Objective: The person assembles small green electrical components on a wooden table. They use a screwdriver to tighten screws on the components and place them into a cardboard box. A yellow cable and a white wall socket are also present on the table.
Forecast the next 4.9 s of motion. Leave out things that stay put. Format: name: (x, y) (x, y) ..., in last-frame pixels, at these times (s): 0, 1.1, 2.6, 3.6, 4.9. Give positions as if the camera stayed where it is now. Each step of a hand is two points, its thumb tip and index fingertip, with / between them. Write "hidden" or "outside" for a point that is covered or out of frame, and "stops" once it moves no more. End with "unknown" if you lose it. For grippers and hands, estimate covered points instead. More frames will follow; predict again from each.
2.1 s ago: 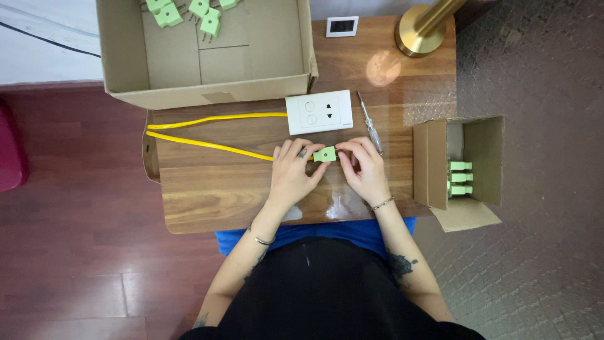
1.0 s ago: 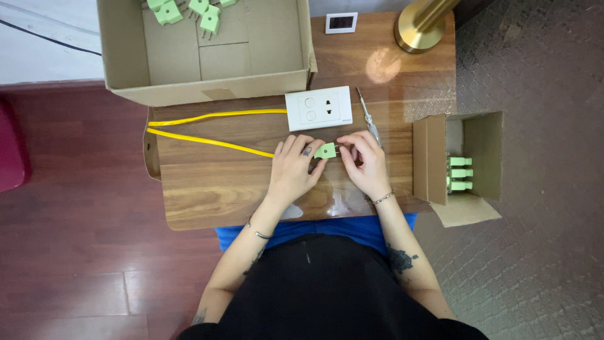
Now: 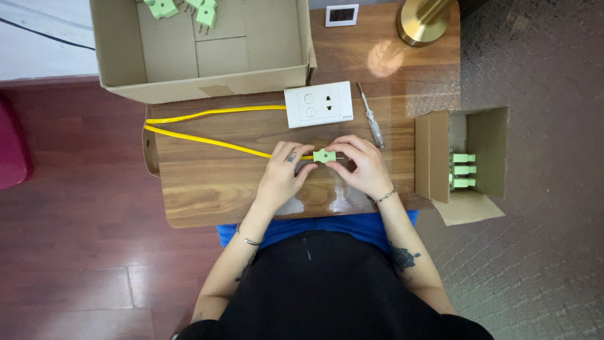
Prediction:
green plug cover half: (325, 156) (324, 155) (330, 142) (344, 137) (344, 137)
right hand: (327, 161)/(328, 149) (325, 163)/(326, 146) (341, 145)/(332, 140) (342, 154)/(340, 150) (350, 151)/(348, 151)

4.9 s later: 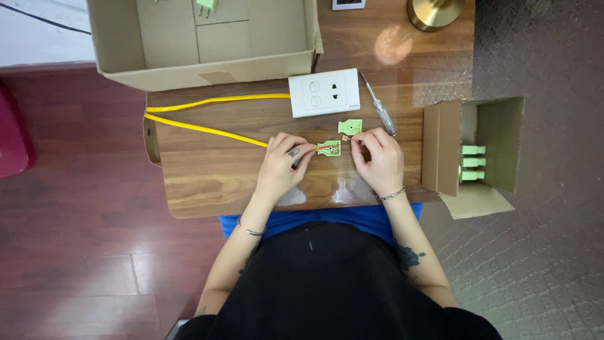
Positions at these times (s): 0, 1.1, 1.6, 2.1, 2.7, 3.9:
left hand: (312, 151)/(315, 150) (311, 151)/(315, 149) (311, 151)/(315, 149) (310, 151)/(316, 152) (296, 161)/(309, 157) (313, 132)/(321, 129)
right hand: (356, 142)/(354, 141) (345, 153)/(344, 151) (354, 147)/(354, 147) (349, 147)/(350, 144) (339, 155)/(341, 140) (340, 155)/(341, 140)

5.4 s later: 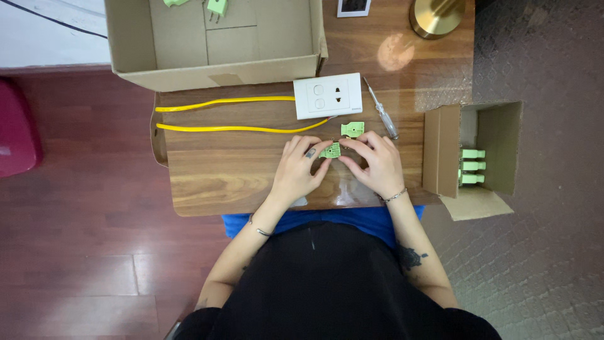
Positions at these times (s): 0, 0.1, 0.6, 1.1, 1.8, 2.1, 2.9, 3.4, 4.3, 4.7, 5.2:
right hand: (342, 156)/(341, 143) (344, 156)/(344, 144) (353, 152)/(354, 150) (350, 151)/(350, 151) (345, 152)/(345, 151) (345, 152)/(345, 152) (346, 153)/(345, 153) (361, 144)/(360, 144) (348, 146)/(349, 147) (348, 145)/(349, 147) (361, 138)/(359, 129)

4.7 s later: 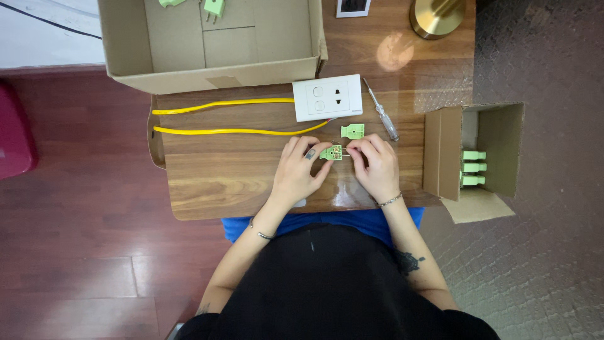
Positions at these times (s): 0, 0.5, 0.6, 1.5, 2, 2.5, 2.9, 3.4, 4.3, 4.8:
green plug cover half: (353, 131) (352, 132) (353, 132) (357, 133) (354, 132) (354, 131) (352, 135) (334, 151) stops
right hand: (349, 148)/(349, 149) (362, 140)/(359, 131) (359, 140)/(355, 129) (362, 138)/(361, 127) (357, 140)/(362, 124) (355, 141)/(361, 124) (352, 145)/(360, 126) (337, 159)/(339, 143) (336, 159)/(336, 145) (339, 156)/(339, 148)

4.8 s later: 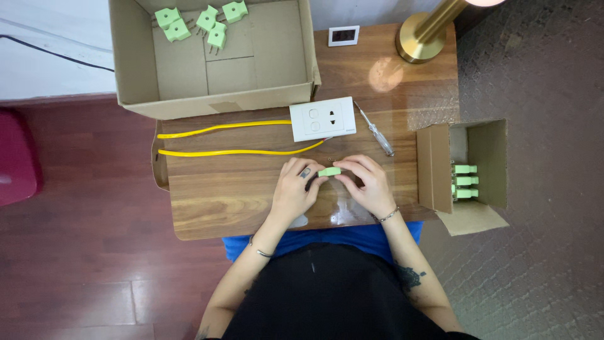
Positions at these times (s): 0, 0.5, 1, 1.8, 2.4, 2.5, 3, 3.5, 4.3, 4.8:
left hand: (326, 177)/(324, 171) (324, 178)/(326, 168) (317, 172)/(326, 163) (312, 169)/(311, 163) (310, 168)/(310, 166) (314, 168)/(314, 166) (328, 174)/(330, 171) (328, 177)/(330, 172) (325, 178)/(328, 172) (319, 178)/(328, 171)

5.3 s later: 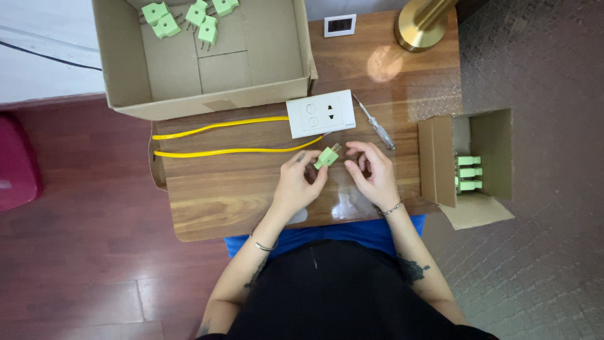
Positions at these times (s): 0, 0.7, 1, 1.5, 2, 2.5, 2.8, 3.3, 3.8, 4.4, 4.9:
clear-handled screwdriver: (373, 122) (373, 122) (373, 122) (373, 122) (373, 122) (373, 122) (373, 122) (374, 122) (393, 145) (352, 176) (350, 176)
right hand: (347, 161)/(347, 146) (338, 157)/(336, 154) (337, 158)/(336, 156) (342, 152)/(340, 153) (332, 156)/(332, 156) (329, 158)/(333, 158) (329, 157)/(334, 157) (378, 137)/(389, 128) (396, 151)/(402, 146) (359, 186)/(359, 182) (356, 185)/(356, 181)

